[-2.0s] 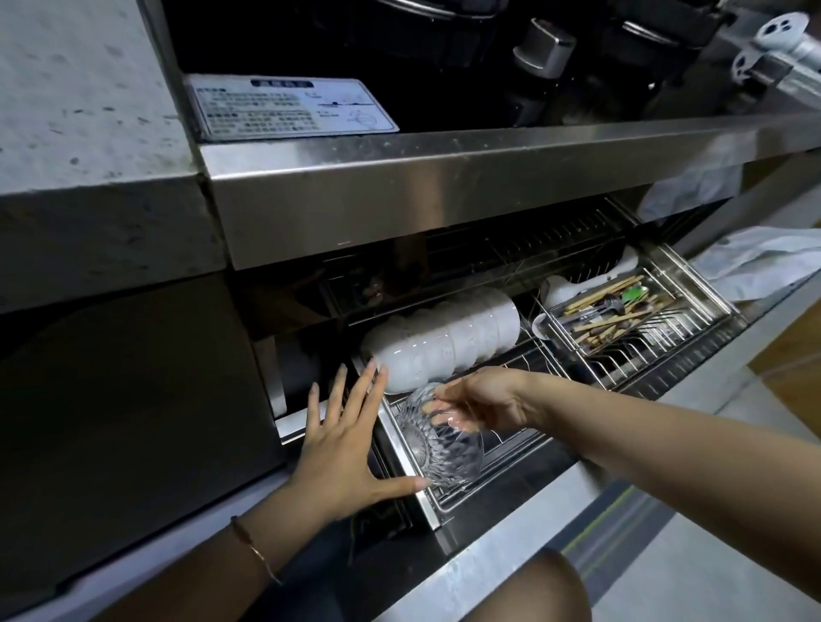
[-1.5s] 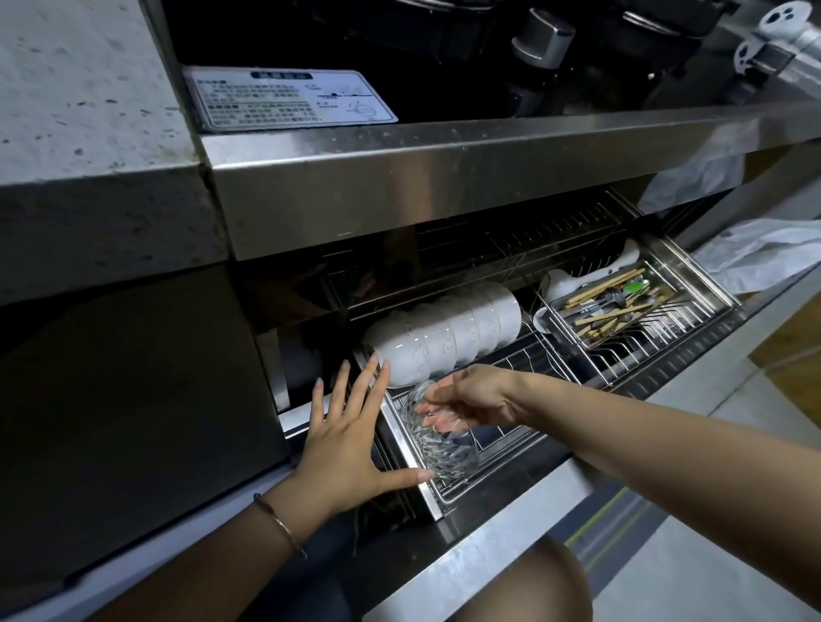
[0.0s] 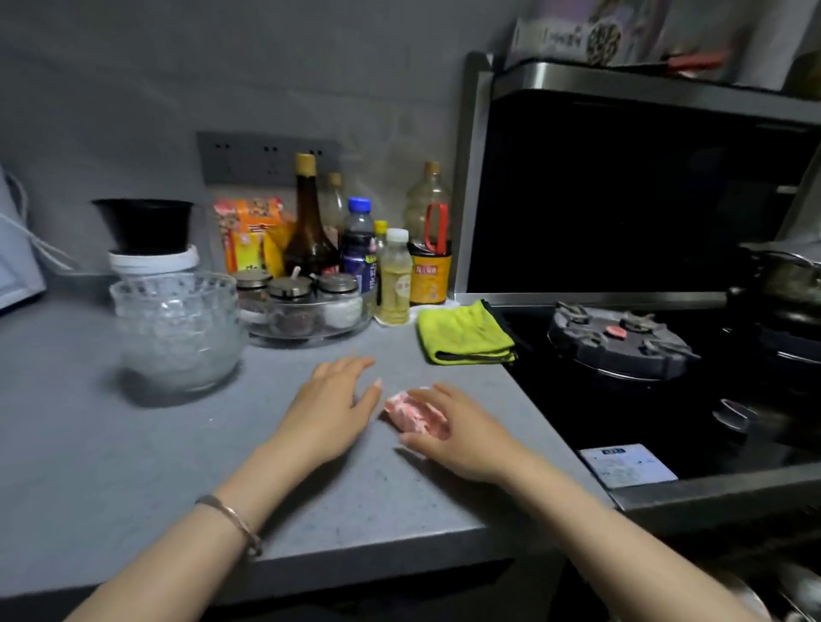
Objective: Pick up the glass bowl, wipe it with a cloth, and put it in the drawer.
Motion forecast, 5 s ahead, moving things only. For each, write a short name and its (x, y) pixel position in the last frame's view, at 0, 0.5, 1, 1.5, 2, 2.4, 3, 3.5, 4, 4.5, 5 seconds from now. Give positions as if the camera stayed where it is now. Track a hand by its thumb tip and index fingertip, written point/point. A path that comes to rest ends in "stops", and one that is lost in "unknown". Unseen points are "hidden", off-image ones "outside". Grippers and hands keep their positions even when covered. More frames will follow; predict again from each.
clear cut-glass bowl: (176, 312) (172, 307) (225, 225) (313, 320) (306, 337) (313, 338) (321, 334) (328, 344) (306, 343) (327, 334) (297, 330)
pink and white striped cloth: (416, 413) (345, 347) (386, 281) (357, 300) (328, 315) (345, 311) (373, 309) (379, 310) (324, 312) (386, 313) (316, 307)
left hand: (381, 378)/(373, 354) (210, 299)/(194, 293) (222, 215)/(225, 249) (276, 279)/(291, 321) (276, 286)/(293, 330) (282, 286)/(299, 332) (280, 286)/(288, 332) (328, 289)/(308, 340) (287, 280)/(296, 329) (289, 284)/(311, 321) (255, 280)/(279, 302)
right hand: (400, 435)/(407, 393) (331, 352)/(323, 336) (372, 278)/(366, 262) (343, 301)/(343, 276) (318, 313)/(304, 281) (337, 297)/(318, 283) (361, 279)/(335, 289) (369, 285)/(365, 326) (309, 299)/(291, 277) (370, 277)/(366, 314) (307, 317)/(292, 274)

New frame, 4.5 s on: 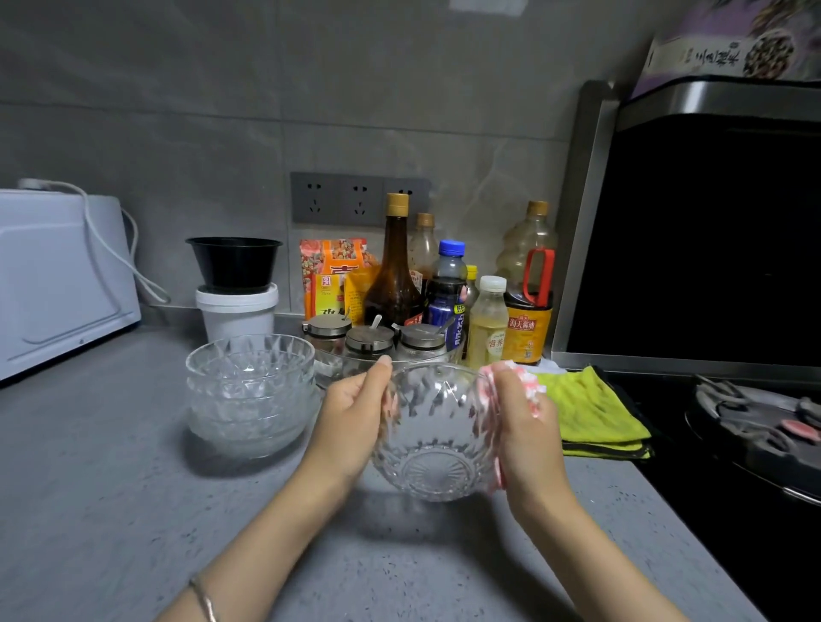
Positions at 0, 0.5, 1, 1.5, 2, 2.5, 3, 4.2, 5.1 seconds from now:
clear cut-glass bowl: (434, 432) (390, 414) (410, 424) (430, 448) (406, 443) (423, 427) (388, 414) (415, 436) (430, 422)
pink and white striped cloth: (511, 404) (423, 395) (477, 389) (477, 405) (433, 381) (492, 397) (432, 397) (464, 394) (497, 392)
left hand: (384, 352)/(407, 400) (345, 342)/(369, 370) (361, 347)/(378, 386) (429, 354)/(420, 434) (386, 353)/(396, 409) (377, 345)/(410, 386) (351, 332)/(372, 373) (383, 343)/(377, 413) (370, 337)/(403, 379)
right hand: (488, 352)/(482, 403) (410, 409)/(394, 347) (460, 356)/(423, 375) (451, 365)/(437, 402) (427, 375)/(400, 346) (475, 351)/(445, 372) (426, 404)/(410, 346) (446, 369)/(419, 363) (481, 344)/(455, 389)

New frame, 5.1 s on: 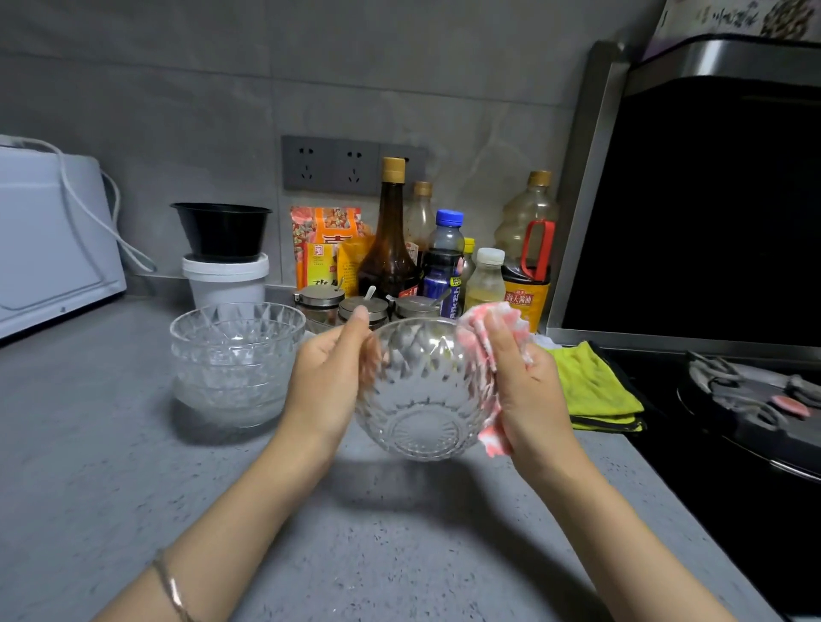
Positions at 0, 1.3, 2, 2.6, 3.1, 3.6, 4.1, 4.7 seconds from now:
clear cut-glass bowl: (425, 390) (433, 360) (417, 367) (406, 322) (399, 378) (408, 388) (405, 360) (428, 353)
pink and white striped cloth: (495, 359) (511, 367) (446, 363) (384, 391) (417, 415) (411, 426) (376, 414) (418, 414)
left hand: (363, 302)/(398, 347) (360, 308)/(405, 317) (402, 358)/(416, 343) (353, 295)/(370, 261) (383, 370)/(372, 309) (353, 343)/(376, 315) (377, 345)/(360, 301) (416, 365)/(401, 316)
right hand: (480, 310)/(451, 357) (509, 318)/(466, 324) (438, 351)/(446, 340) (385, 465)/(365, 385) (442, 459)/(419, 442) (452, 481)/(410, 450) (403, 479)/(345, 445) (424, 457)/(420, 454)

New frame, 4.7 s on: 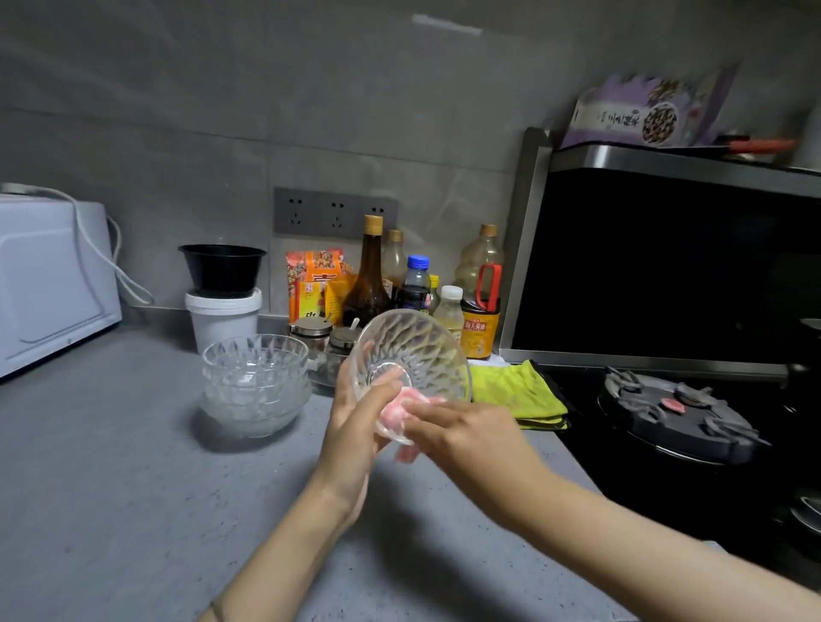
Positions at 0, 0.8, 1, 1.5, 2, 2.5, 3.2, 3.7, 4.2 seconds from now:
clear cut-glass bowl: (409, 373) (408, 384) (395, 397) (395, 393) (406, 443) (412, 410) (382, 421) (398, 444) (395, 425)
pink and white striped cloth: (403, 414) (389, 435) (383, 437) (369, 429) (409, 392) (403, 452) (405, 436) (441, 402) (395, 381)
left hand: (403, 381)/(390, 348) (400, 387)/(375, 347) (365, 370)/(376, 346) (359, 370)/(360, 347) (382, 374)/(409, 378) (370, 365)/(399, 353) (373, 374)/(387, 356) (368, 401)/(403, 396) (360, 352)/(393, 368)
right hand: (408, 442)/(405, 442) (374, 455)/(372, 447) (398, 479)/(386, 445) (355, 474)/(353, 447) (455, 507)/(421, 404) (383, 492)/(389, 419) (381, 464)/(397, 459) (415, 419)/(407, 402) (400, 401)/(399, 363)

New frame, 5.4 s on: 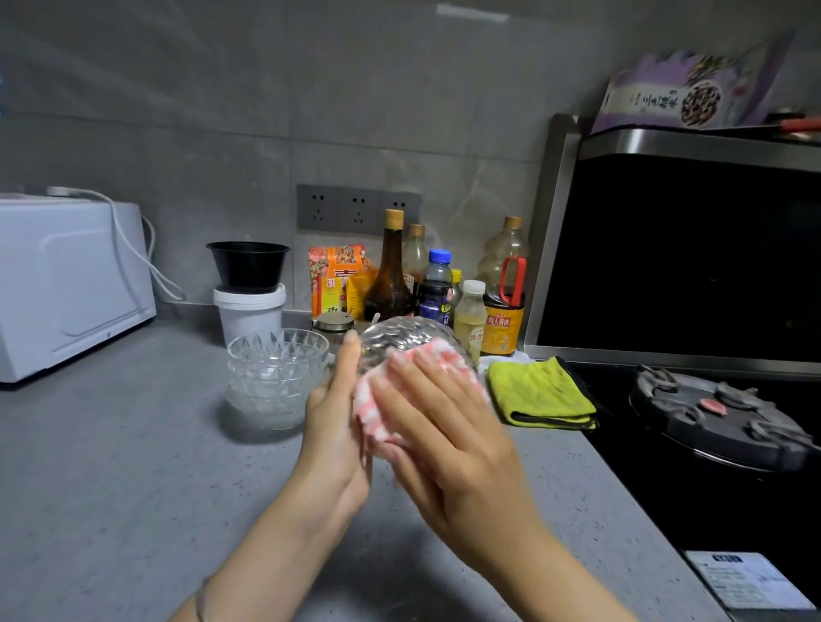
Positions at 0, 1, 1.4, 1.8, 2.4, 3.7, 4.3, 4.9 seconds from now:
clear cut-glass bowl: (413, 372) (514, 462) outside outside outside outside outside hidden
pink and white striped cloth: (404, 395) (487, 483) (487, 483) (487, 483) (487, 483) (487, 483) (487, 483) (491, 494)
left hand: (363, 329)/(402, 354) (460, 387)/(479, 410) (810, 541)/outside outside outside outside outside (503, 486)/(496, 456)
right hand: (389, 426)/(383, 369) (572, 414)/(521, 414) outside outside outside outside outside (541, 506)/(542, 491)

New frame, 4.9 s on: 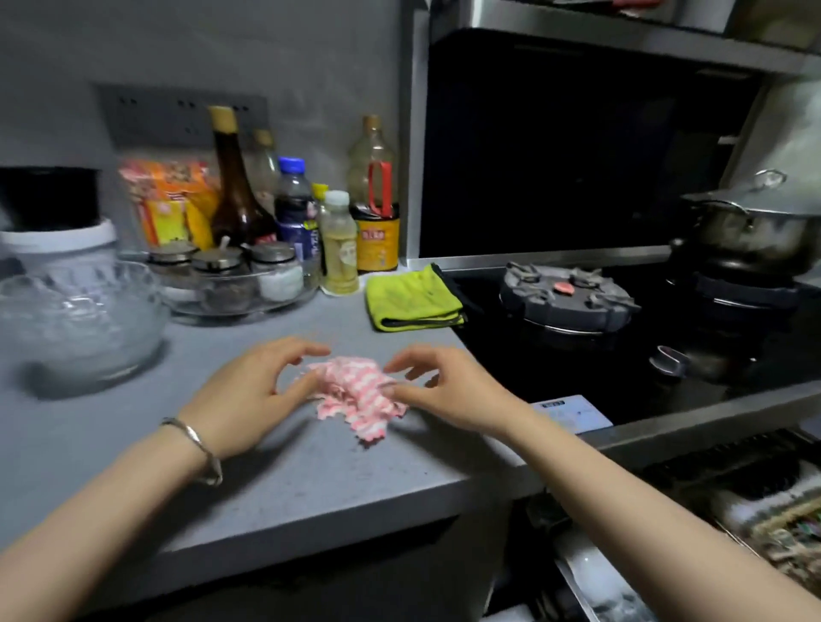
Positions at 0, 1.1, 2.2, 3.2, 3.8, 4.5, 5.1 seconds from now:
clear cut-glass bowl: (77, 312) (77, 312) (77, 312) (77, 312) (77, 312) (81, 296) (125, 318)
pink and white striped cloth: (355, 395) (347, 341) (311, 434) (221, 363) (184, 335) (258, 319) (183, 284)
left hand: (326, 374)/(336, 353) (275, 273)/(291, 273) (240, 413)/(247, 384) (175, 302)/(180, 303) (90, 284)/(83, 270) (101, 273)/(101, 286) (36, 244)/(76, 295)
right hand: (380, 389)/(386, 376) (332, 226)/(326, 243) (333, 390)/(339, 377) (215, 306)/(242, 271) (164, 292)/(172, 280) (211, 282)/(211, 300) (84, 242)/(102, 215)

